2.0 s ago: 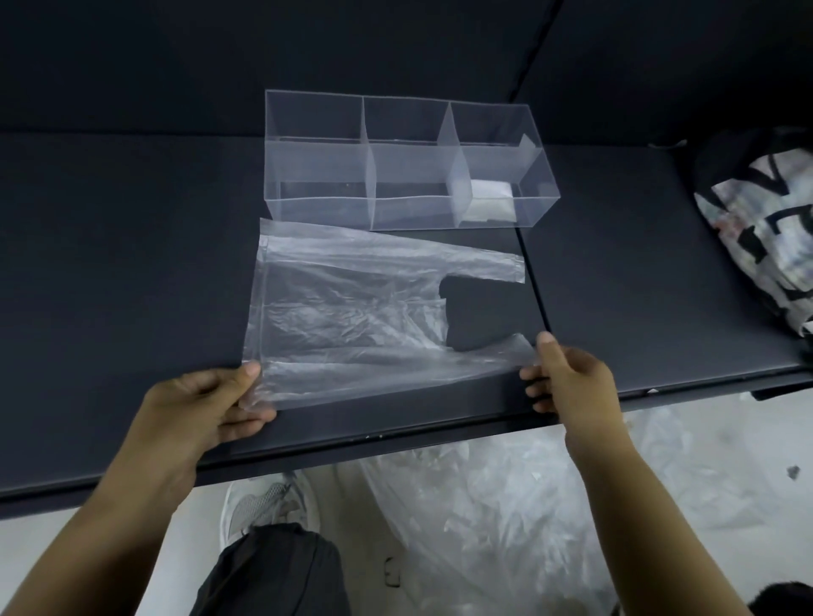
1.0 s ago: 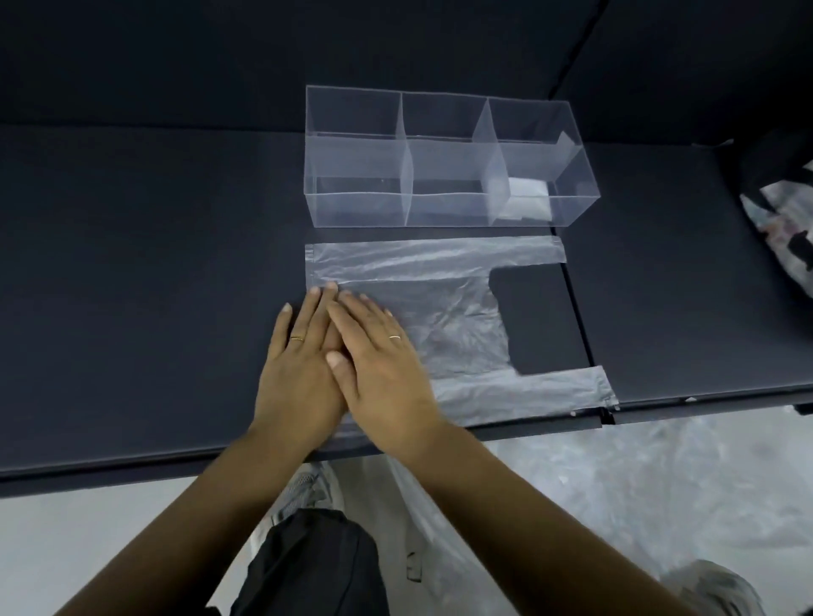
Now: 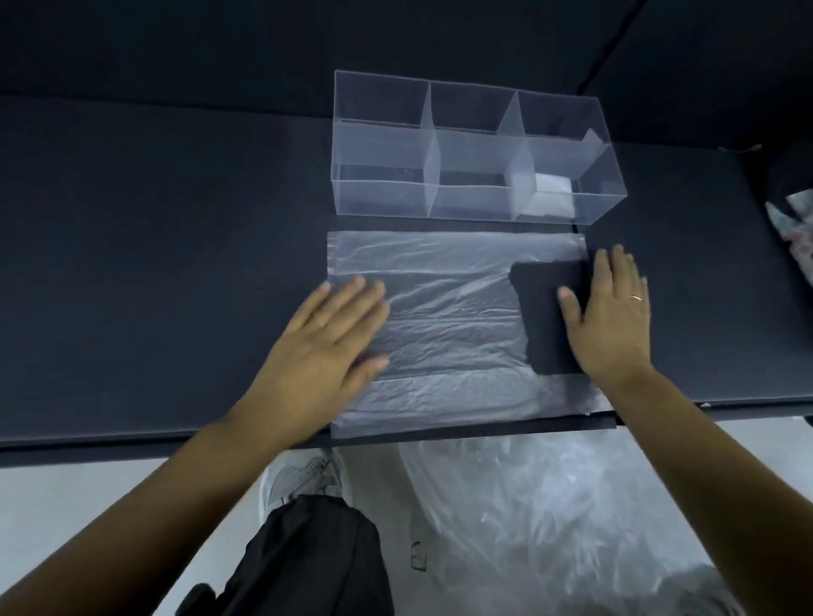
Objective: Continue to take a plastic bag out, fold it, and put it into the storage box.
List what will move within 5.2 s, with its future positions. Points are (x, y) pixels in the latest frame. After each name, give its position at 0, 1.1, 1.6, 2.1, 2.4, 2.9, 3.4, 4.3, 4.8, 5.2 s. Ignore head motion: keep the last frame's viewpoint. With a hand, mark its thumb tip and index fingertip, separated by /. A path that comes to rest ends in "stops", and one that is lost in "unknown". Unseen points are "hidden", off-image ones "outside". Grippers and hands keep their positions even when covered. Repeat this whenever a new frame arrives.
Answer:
translucent plastic bag: (438, 333) (427, 303) (424, 285) (423, 288) (456, 282) (428, 287) (436, 283) (426, 281) (431, 278) (401, 278)
left hand: (389, 356)/(382, 300) (328, 275)/(335, 265) (319, 219)/(306, 221) (402, 308)/(384, 252) (406, 318)/(386, 250) (398, 328)/(374, 264) (397, 335)/(412, 308) (312, 266)/(317, 280) (397, 297)/(382, 258) (403, 311)/(377, 251)
right hand: (566, 286)/(603, 252) (581, 325)/(570, 335) (552, 261)/(562, 277) (565, 273)/(583, 259) (381, 283)/(389, 242) (485, 328)/(494, 295) (497, 316)/(498, 323) (475, 258)/(481, 285) (474, 253)/(500, 280) (412, 278)/(411, 241)

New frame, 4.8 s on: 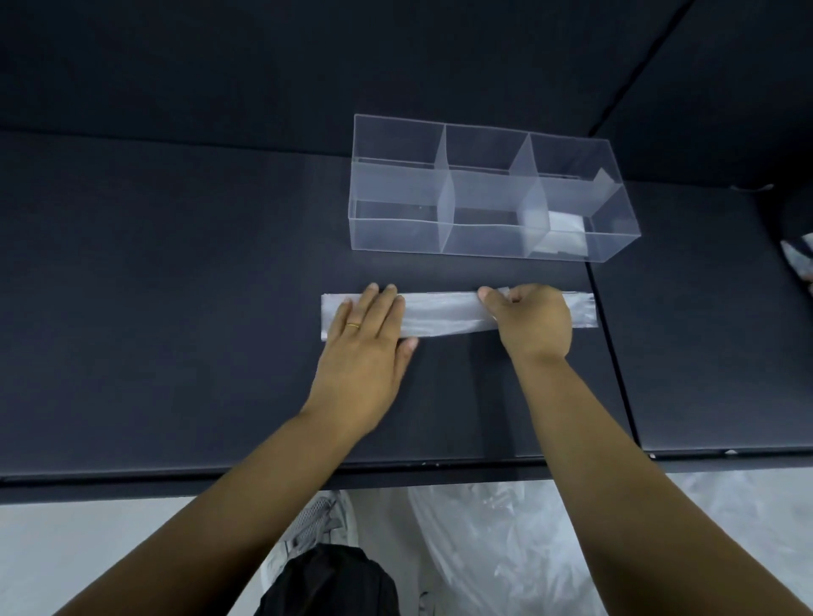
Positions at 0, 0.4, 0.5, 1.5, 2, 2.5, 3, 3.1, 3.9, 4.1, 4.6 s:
translucent plastic bag: (445, 314) (415, 314) (488, 311) (481, 340) (476, 367) (450, 355) (438, 346) (439, 347) (447, 331) (444, 331) (444, 322)
left hand: (411, 333)/(397, 293) (417, 348)/(392, 287) (414, 350)/(393, 288) (423, 356)/(412, 290) (562, 408)/(581, 395) (425, 316)/(435, 323) (513, 448)/(506, 389) (505, 466)/(482, 395) (456, 342)/(442, 375) (430, 312)/(439, 328) (432, 329)/(426, 290)
right hand: (488, 289)/(515, 317) (426, 314)/(426, 277) (407, 344)/(416, 294) (594, 361)/(598, 348) (660, 343)/(603, 351) (497, 384)/(497, 383) (490, 377)/(494, 374) (488, 373)/(493, 371) (481, 373)/(463, 338) (465, 338)/(468, 341) (451, 311)/(458, 322)

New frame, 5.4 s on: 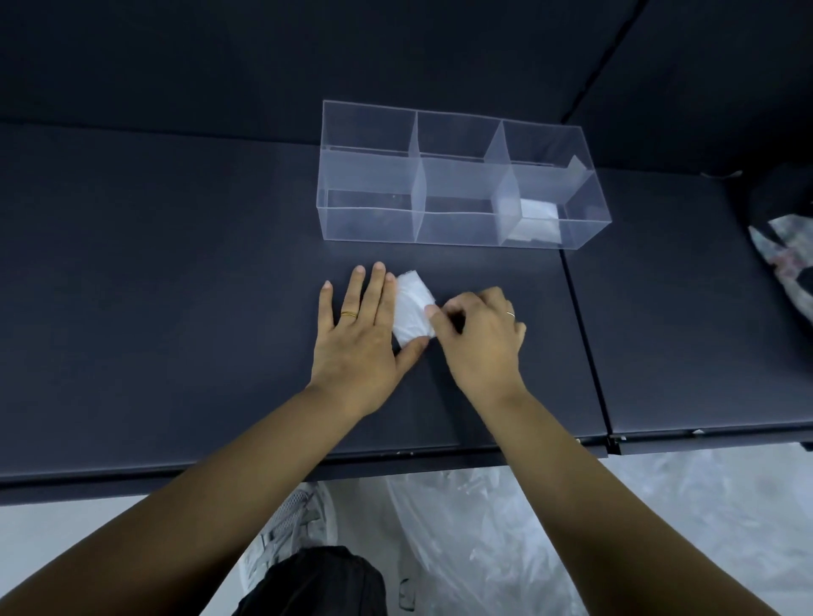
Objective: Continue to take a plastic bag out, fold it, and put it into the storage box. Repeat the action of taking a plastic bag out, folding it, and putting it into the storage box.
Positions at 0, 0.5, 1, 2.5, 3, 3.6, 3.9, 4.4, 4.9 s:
translucent plastic bag: (412, 309) (429, 340) (553, 193) (537, 217) stops
translucent plastic bag: hidden hidden hidden (646, 519) (513, 356) (444, 364) (487, 392) (473, 417) (394, 363)
left hand: (422, 331)/(382, 267) (436, 327)/(419, 279) (445, 319)/(448, 302) (479, 410)/(454, 339) (472, 343)/(476, 352) (440, 300)/(432, 312) (447, 313)/(456, 298) (346, 329)/(343, 344) (367, 263)/(364, 279)
right hand: (434, 309)/(441, 314) (438, 326)/(451, 299) (574, 190)/(583, 204) (721, 423)/(673, 456) (631, 238)/(575, 259) (482, 349)/(496, 356) (539, 321)/(522, 344) (569, 286)/(561, 308) (533, 270)/(543, 294)

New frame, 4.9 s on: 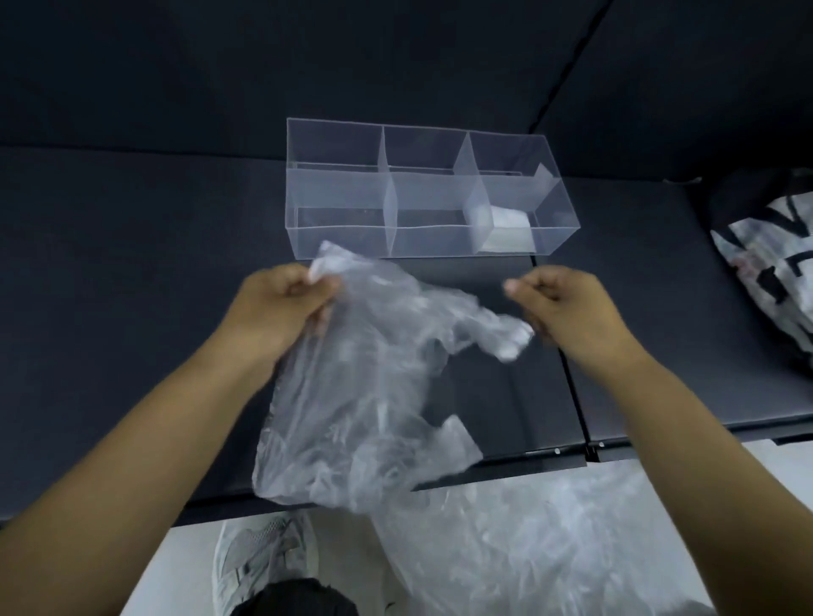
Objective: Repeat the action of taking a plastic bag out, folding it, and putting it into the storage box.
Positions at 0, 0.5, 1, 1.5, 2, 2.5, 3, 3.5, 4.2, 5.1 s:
translucent plastic bag: (368, 381) (344, 384) (357, 359) (396, 375) (400, 366) (392, 383) (415, 382) (420, 380) (388, 388) (391, 347)
left hand: (337, 280)/(335, 296) (293, 293)/(293, 300) (269, 256)/(280, 274) (304, 415)/(309, 427) (305, 441)/(304, 442) (301, 389)/(311, 375) (362, 404)/(336, 343) (367, 342)/(333, 280) (345, 472)/(361, 463) (290, 304)/(283, 284)
right hand: (504, 282)/(515, 305) (412, 326)/(410, 301) (550, 270)/(556, 259) (539, 441)/(517, 426) (584, 430)/(581, 457) (457, 390)/(457, 344) (495, 370)/(543, 339) (503, 303)/(536, 269) (427, 481)/(418, 460) (530, 322)/(534, 329)

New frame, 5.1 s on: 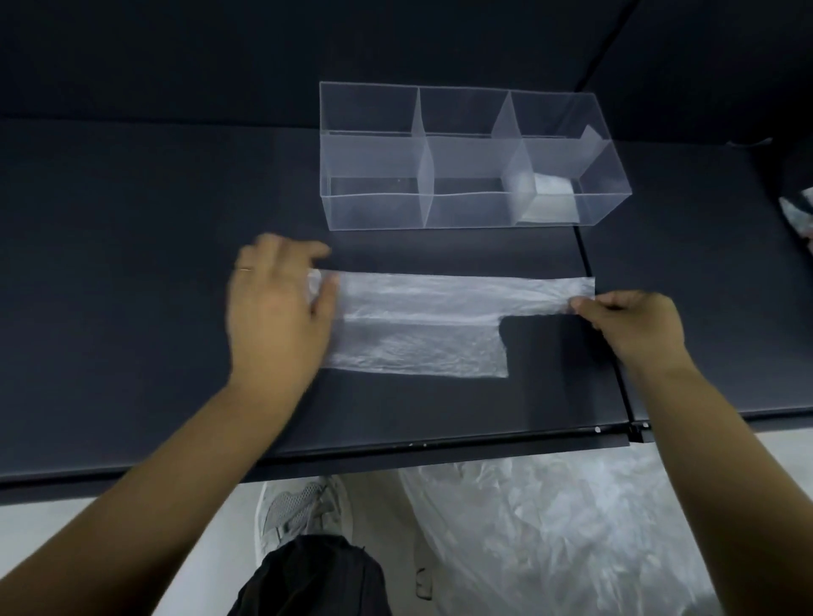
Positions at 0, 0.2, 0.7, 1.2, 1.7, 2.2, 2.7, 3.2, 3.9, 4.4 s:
translucent plastic bag: (426, 320) (430, 321) (408, 319) (423, 322) (427, 313) (423, 316) (424, 311) (461, 311) (432, 313) (450, 334)
left hand: (327, 274)/(319, 254) (399, 331)/(387, 287) (409, 361)/(378, 291) (420, 390)/(404, 317) (400, 359)/(409, 336) (345, 326)/(349, 327) (351, 320)/(359, 300) (395, 367)/(369, 303) (402, 369)/(370, 306) (527, 445)/(503, 320)
right hand: (571, 296)/(575, 304) (575, 298)/(583, 303) (414, 326)/(432, 270) (492, 378)/(494, 356) (506, 348)/(509, 354) (483, 320)/(482, 328) (493, 303)/(491, 304) (380, 354)/(388, 294) (555, 306)/(555, 307) (591, 394)/(590, 381)

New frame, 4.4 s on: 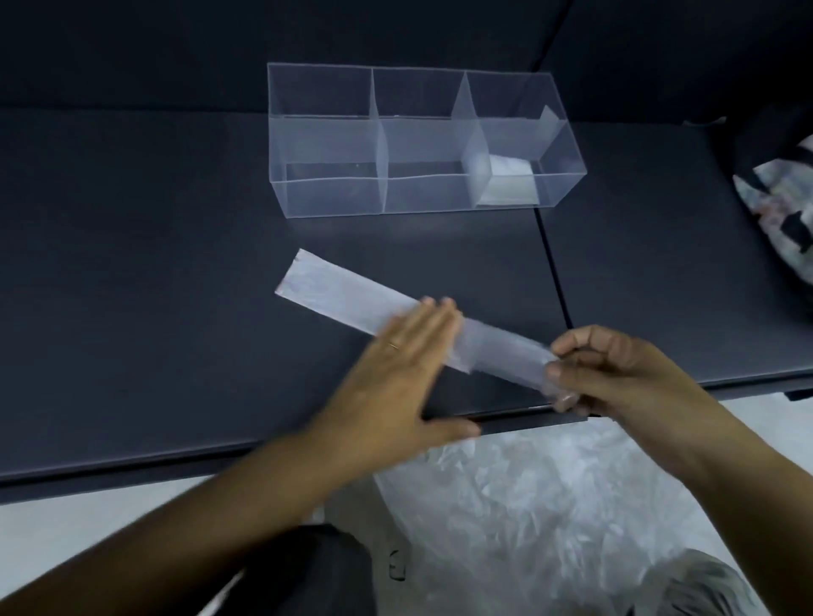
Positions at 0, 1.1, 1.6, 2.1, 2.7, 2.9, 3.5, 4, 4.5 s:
translucent plastic bag: (406, 318) (384, 329) (375, 327) (374, 318) (364, 299) (376, 297) (362, 295) (353, 306) (416, 318)
left hand: (482, 423)/(458, 302) (373, 274)/(369, 287) (302, 269)/(300, 256) (371, 360)/(393, 334) (310, 275)/(313, 256) (370, 312)/(367, 279) (375, 320)/(318, 252) (377, 342)/(306, 268) (416, 310)/(415, 292)
right hand: (544, 371)/(544, 358) (422, 339)/(434, 342) (422, 341)/(435, 336) (436, 320)/(431, 306) (388, 305)/(393, 305) (380, 301)/(384, 302) (399, 300)/(403, 296) (374, 306)/(381, 292) (438, 323)/(445, 326)

